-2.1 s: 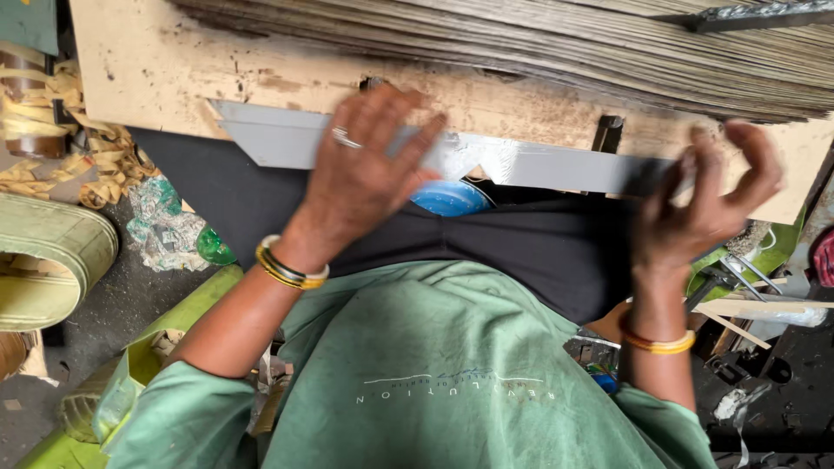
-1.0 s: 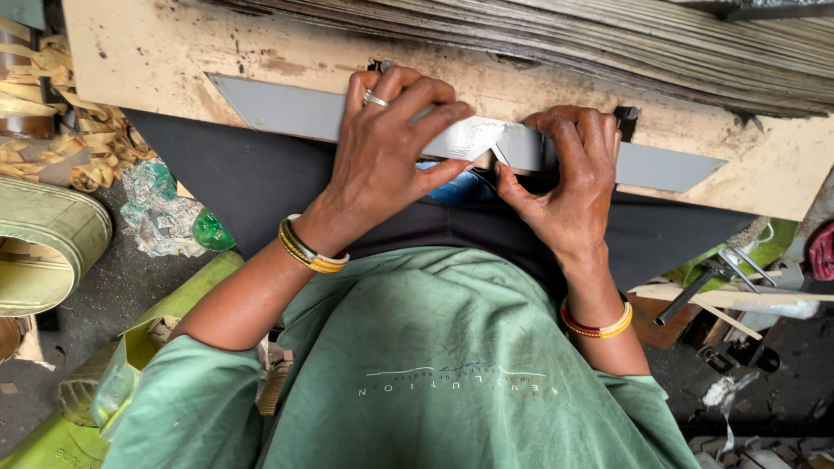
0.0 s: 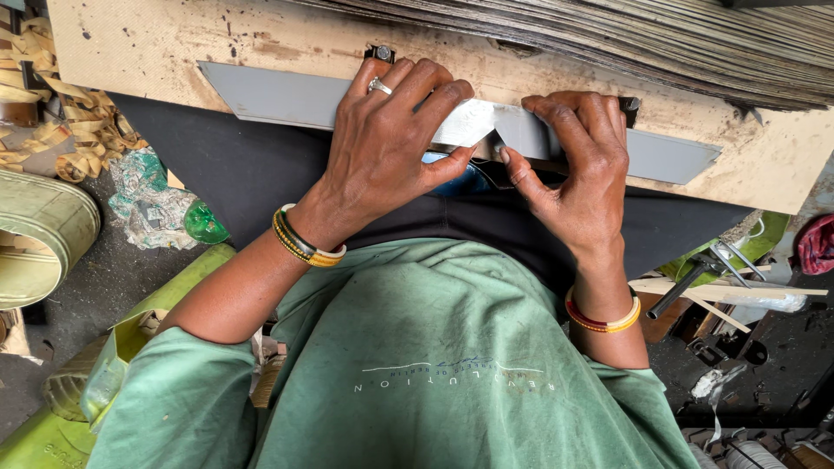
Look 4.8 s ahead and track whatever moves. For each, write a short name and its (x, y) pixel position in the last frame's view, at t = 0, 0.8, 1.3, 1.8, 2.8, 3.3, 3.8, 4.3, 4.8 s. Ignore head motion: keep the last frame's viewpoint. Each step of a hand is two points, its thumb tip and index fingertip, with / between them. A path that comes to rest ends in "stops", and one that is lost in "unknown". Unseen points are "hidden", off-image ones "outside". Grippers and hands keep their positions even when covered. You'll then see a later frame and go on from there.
grey metal strip with angled ends: (464, 124) (472, 125) (463, 87) (452, 41) (453, 56) (460, 64) (458, 63) (453, 57) (444, 34)
left hand: (466, 148)/(465, 92) (455, 138)/(482, 121) (162, 17)/(150, 19) outside/(228, 9) (283, 34)/outside (297, 49)/outside (250, 10)/(243, 32) (232, 12)/(223, 47) (228, 4)/(219, 26)
right hand: (498, 153)/(531, 112) (519, 148)/(531, 130) (566, 115)/(573, 100) (597, 126)/(612, 112) (605, 155)/(620, 145) (611, 157)/(627, 152) (597, 137)/(612, 130) (579, 122)/(592, 110) (569, 93)/(572, 72)

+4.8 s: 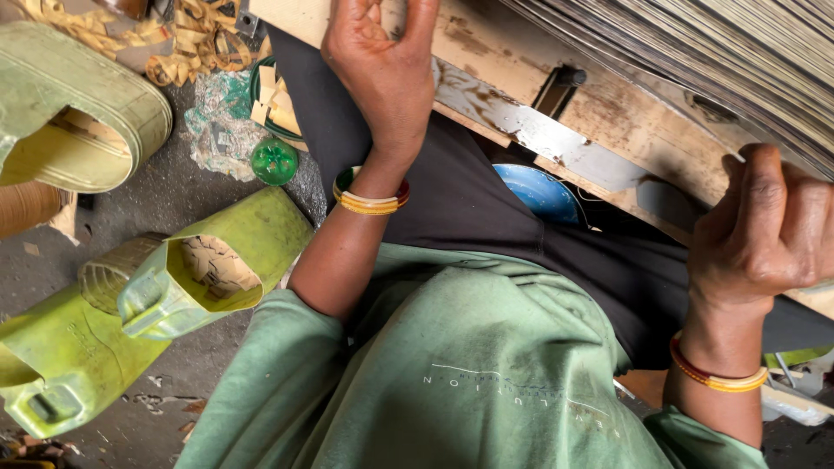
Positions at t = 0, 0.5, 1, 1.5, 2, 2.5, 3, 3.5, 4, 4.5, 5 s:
grey metal strip with angled ends: (639, 76) (598, 83) (622, 81) (649, 92) hidden hidden hidden hidden hidden hidden hidden
knife with black taped handle: hidden hidden hidden hidden hidden outside (743, 243) (760, 230) outside outside outside
left hand: outside outside outside (575, 78)/(594, 53) (660, 87)/(676, 88) (660, 82)/(681, 74) (664, 91)/(680, 90) (656, 101)/(674, 102) (622, 91)/(616, 92) outside outside
right hand: (737, 170)/(751, 152) (714, 163)/(727, 145) (755, 147)/(769, 165) (739, 136)/(753, 137) outside outside (771, 282)/(812, 320) (802, 265)/(802, 282) outside outside (770, 184)/(808, 170)

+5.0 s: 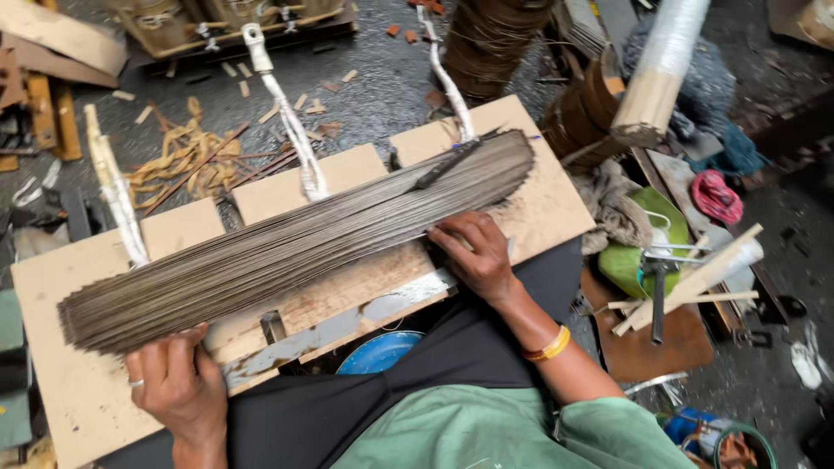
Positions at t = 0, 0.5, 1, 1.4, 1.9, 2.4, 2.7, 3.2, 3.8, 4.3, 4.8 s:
grey metal strip with notched end: hidden hidden hidden hidden hidden (517, 238) (517, 238) (511, 231) (517, 195) (623, 252) (537, 273)
left hand: (194, 334)/(197, 343) (209, 340)/(211, 346) (223, 336)/(223, 345) (262, 339)/(256, 326) (289, 373)/(282, 330) (193, 399)/(178, 354) (186, 396)/(169, 351) (187, 394)/(166, 348) (308, 317)/(277, 282) (331, 353)/(313, 321) (315, 290)/(342, 249)
right hand: (439, 241)/(433, 228) (456, 227)/(465, 239) (467, 232)/(476, 243) (463, 248)/(462, 250) unknown

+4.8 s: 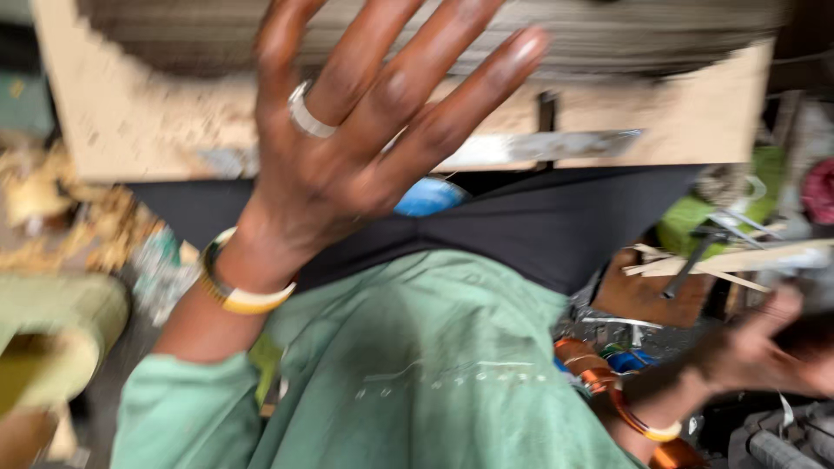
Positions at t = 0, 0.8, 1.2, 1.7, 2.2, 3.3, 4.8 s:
grey metal strip with notched end: (623, 191) (407, 154) (422, 155) (421, 160) (421, 177) (424, 175) (437, 171)
left hand: (425, 110)/(500, 66) (373, 183)/(379, 129) (388, 182)/(384, 141) (401, 179)/(399, 137) (428, 195)/(433, 163) (426, 188)/(434, 164) (421, 178)/(422, 158)
right hand: (770, 286)/(824, 279) (590, 182)/(606, 154) (544, 178)/(563, 136) (450, 175)/(464, 149) (446, 207)/(458, 172) (450, 207)/(455, 171) (457, 171)/(466, 165)

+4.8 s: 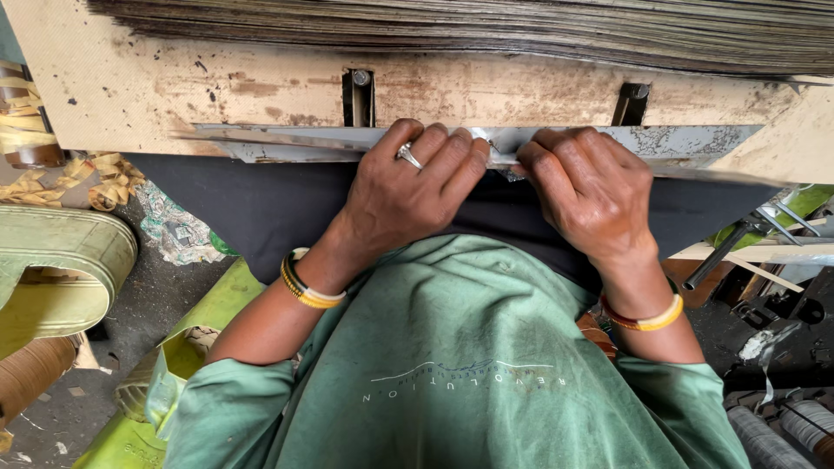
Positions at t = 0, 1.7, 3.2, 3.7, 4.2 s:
grey metal strip with notched end: (495, 156) (435, 20) (435, 55) (433, 86) (467, 44)
left hand: (473, 162)/(479, 138) (225, 30)/(238, 75) (248, 38)/(211, 67) unknown
right hand: (514, 154)/(528, 148) (617, 75)/(627, 64) (573, 86)/(576, 62) (554, 92)/(553, 105) (569, 62)/(572, 46)

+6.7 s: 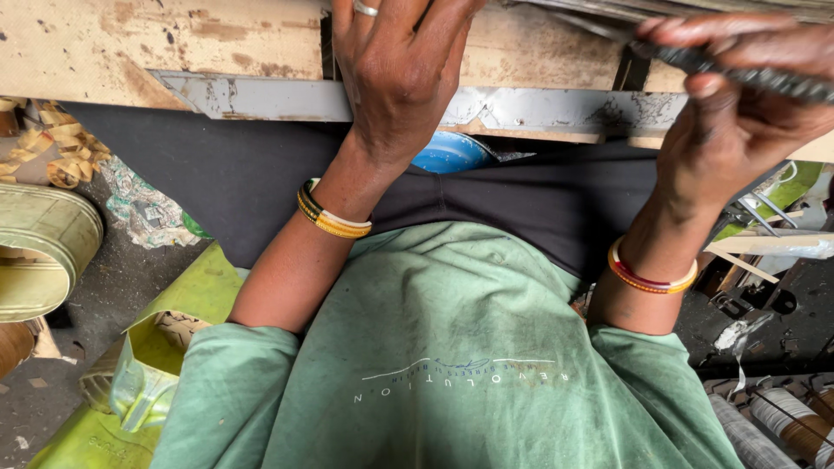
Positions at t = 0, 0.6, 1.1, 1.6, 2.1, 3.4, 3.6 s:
knife with black taped handle: (678, 57) (603, 122) (599, 133) hidden hidden outside outside
stained grey metal strip: (469, 106) (469, 106) (469, 106) (469, 106) (469, 106) (462, 87) (480, 74)
left hand: outside outside outside outside (450, 121)/(455, 60) (446, 93)/(452, 70) (466, 73)/(459, 66)
right hand: (701, 69)/(730, 53) (602, 123)/(623, 134) (622, 165)/(621, 153) unknown

